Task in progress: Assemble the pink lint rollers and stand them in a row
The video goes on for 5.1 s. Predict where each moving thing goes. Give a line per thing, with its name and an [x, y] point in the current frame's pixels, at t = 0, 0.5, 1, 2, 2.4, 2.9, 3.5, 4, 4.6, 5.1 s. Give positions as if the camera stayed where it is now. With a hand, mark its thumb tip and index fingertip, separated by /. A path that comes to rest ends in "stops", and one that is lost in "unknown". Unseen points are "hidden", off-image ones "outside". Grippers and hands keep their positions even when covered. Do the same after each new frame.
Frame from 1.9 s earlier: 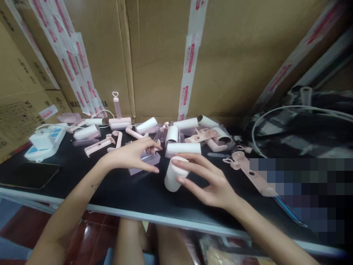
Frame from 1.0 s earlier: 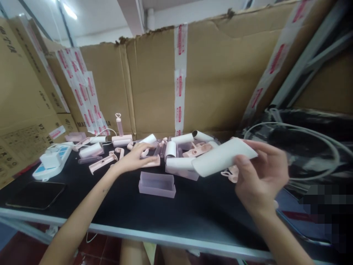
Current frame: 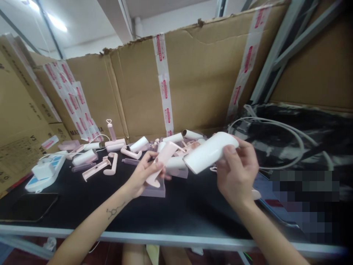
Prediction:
white lint roll: [210, 153] [179, 174] [176, 178] [153, 171] [153, 179] [153, 180] [151, 178] [137, 152] [153, 182] [156, 198]
pink roller frame: [161, 163] [168, 164] [168, 165] [164, 163] [162, 169] [163, 174] [162, 172] [148, 152] [163, 182] [166, 192]
left hand: [163, 163]/[163, 158] [161, 162]/[166, 158] [162, 163]/[167, 163] [150, 182]/[159, 157] [149, 183]/[162, 165] [149, 184]/[160, 170] [147, 183]/[158, 160] [141, 147]/[149, 148] [168, 187]/[164, 175] [166, 217]/[160, 198]
right hand: [227, 145]/[229, 139] [187, 165]/[187, 153] [185, 172]/[189, 160] [164, 178]/[162, 159] [163, 193]/[167, 175] [162, 194]/[171, 181] [162, 192]/[165, 175] [161, 170]/[158, 150] [168, 156]/[166, 157] [159, 214]/[170, 189]

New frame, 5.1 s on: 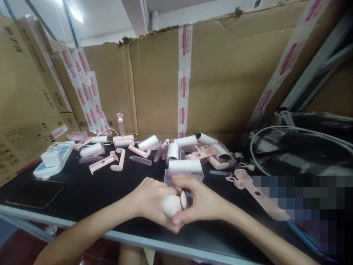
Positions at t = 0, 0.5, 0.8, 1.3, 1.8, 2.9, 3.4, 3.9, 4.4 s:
white lint roll: [171, 205] [165, 225] [166, 228] [163, 205] [173, 170] [176, 183] [170, 191] [166, 195] [166, 195]
pink roller frame: [183, 199] [178, 222] [179, 225] [175, 199] [183, 165] [178, 173] [167, 179] [166, 184] [166, 184]
translucent purple handle tube: [141, 160] [141, 160] [141, 160] [141, 160] [141, 160] [141, 161] [149, 158] [161, 166] [161, 154]
left hand: [178, 227]/[171, 204] [167, 219]/[166, 216] [162, 217]/[167, 216] [167, 207]/[166, 197] [186, 158]/[180, 154] [139, 163]/[141, 160] [149, 158]/[147, 145] [164, 169]/[160, 151] [161, 162]/[165, 148]
right hand: [173, 224]/[186, 197] [172, 255]/[188, 229] [169, 251]/[190, 234] [183, 219]/[175, 197] [183, 175]/[180, 160] [183, 179]/[178, 172] [177, 186]/[168, 181] [211, 158]/[201, 158] [223, 175]/[218, 174]

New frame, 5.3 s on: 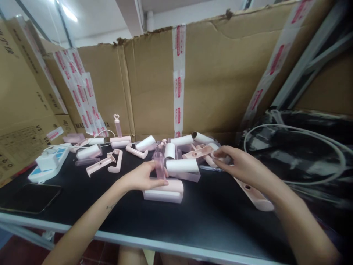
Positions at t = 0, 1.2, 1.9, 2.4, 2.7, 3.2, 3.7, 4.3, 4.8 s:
translucent purple handle tube: [159, 166] [157, 169] [163, 174] [163, 171] [159, 175] [159, 178] [163, 173] [168, 168] [165, 170]
pink heart-loop cap: hidden [156, 152] [170, 156] [166, 159] [163, 158] [158, 170] [169, 156] [175, 154] [170, 158]
left hand: [167, 183]/[165, 176] [167, 182]/[164, 179] [158, 198]/[160, 181] [158, 197]/[160, 179] [155, 200]/[160, 183] [157, 197]/[161, 180] stops

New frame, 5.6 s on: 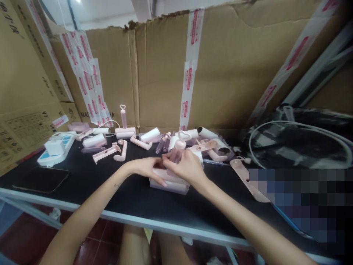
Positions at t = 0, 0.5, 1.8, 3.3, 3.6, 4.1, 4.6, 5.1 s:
white lint roll: [169, 185] [169, 183] [171, 184] [144, 134] stops
pink roller frame: [170, 177] [169, 177] [176, 177] [143, 130] stops
translucent purple roller cover: [168, 188] [169, 186] [171, 188] [143, 137] stops
translucent purple handle tube: [176, 155] [176, 158] [174, 154] [143, 119] stops
pink heart-loop cap: [181, 142] [184, 148] [176, 144] [143, 108] stops
white lint roll: [150, 135] [150, 135] [150, 135] [150, 142] [161, 137] [186, 161] [189, 163] [199, 138]
pink roller frame: [141, 144] [141, 144] [141, 144] [143, 155] [148, 160] [158, 164] [148, 169] [148, 169]
left hand: [164, 185]/[168, 167] [189, 163]/[170, 140] [188, 152]/[181, 152] [151, 164]/[147, 158] [151, 171]/[150, 166] [153, 139]/[164, 148] [147, 145]/[151, 142] [168, 137]/[170, 133]
right hand: [165, 157]/[171, 165] [168, 159]/[169, 158] [171, 182]/[167, 172] [157, 146]/[152, 138] [168, 133]/[168, 125] [189, 147]/[189, 145] [190, 147]/[189, 146] [216, 128]/[210, 127]

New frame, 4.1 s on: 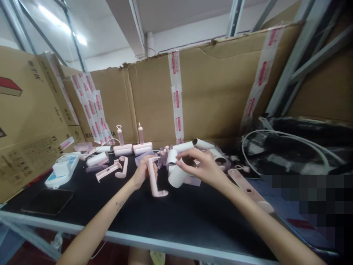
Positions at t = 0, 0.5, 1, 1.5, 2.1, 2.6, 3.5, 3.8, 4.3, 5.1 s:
white lint roll: [178, 174] [183, 176] [191, 151] [180, 157] [136, 148] [135, 151] [162, 155] [169, 154] [158, 167] [154, 178]
pink roller frame: [154, 179] [145, 185] [145, 185] [145, 185] [145, 185] [145, 185] [145, 185] [145, 186] [148, 167] [156, 169]
small pink roll end plug: hidden hidden [163, 156] [165, 162] [128, 153] [128, 154] [157, 162] [164, 159] [160, 158] hidden
left hand: [149, 155]/[160, 163] [146, 160]/[150, 158] [162, 153]/[165, 149] [165, 160]/[169, 159] [131, 143]/[133, 144] [130, 146]/[131, 146] [157, 155]/[158, 153] [152, 182]/[154, 171] [152, 160]/[157, 157] [167, 177]/[166, 164]
right hand: [180, 161]/[180, 160] [180, 161]/[180, 160] [199, 144]/[195, 142] [193, 148]/[192, 150] [150, 143]/[151, 143] unknown

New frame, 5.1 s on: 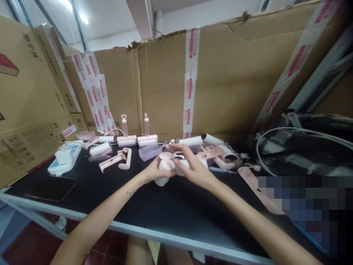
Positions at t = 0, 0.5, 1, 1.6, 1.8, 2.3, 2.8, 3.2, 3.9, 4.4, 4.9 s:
white lint roll: [163, 173] [177, 195] [179, 199] [175, 182] [158, 165] [140, 133] [151, 166] [149, 169] [149, 173] [151, 163] [148, 182]
pink roller frame: [167, 164] [183, 191] [185, 197] [182, 182] [164, 162] [140, 139] [151, 170] [154, 170] [141, 172] [147, 156] [143, 172]
translucent purple roller cover: [149, 152] [149, 152] [149, 152] [149, 152] [149, 152] [146, 160] [155, 188] [155, 188] [160, 203] [151, 184] [149, 188]
left hand: [175, 172]/[173, 159] [182, 209]/[181, 188] [182, 211]/[181, 195] [186, 194]/[183, 177] [163, 152]/[167, 151] [126, 127]/[128, 127] [149, 148]/[148, 145] [143, 146]/[145, 147] [151, 226]/[155, 198] [143, 197]/[136, 174] [141, 193]/[136, 173]
right hand: [172, 164]/[168, 152] [182, 204]/[186, 191] [181, 205]/[191, 198] [218, 156]/[214, 159] [197, 145]/[194, 145] [153, 161]/[146, 153] [163, 174]/[157, 158] [160, 172]/[150, 162] [151, 169]/[137, 160] [159, 161]/[151, 153] [157, 177]/[152, 172]

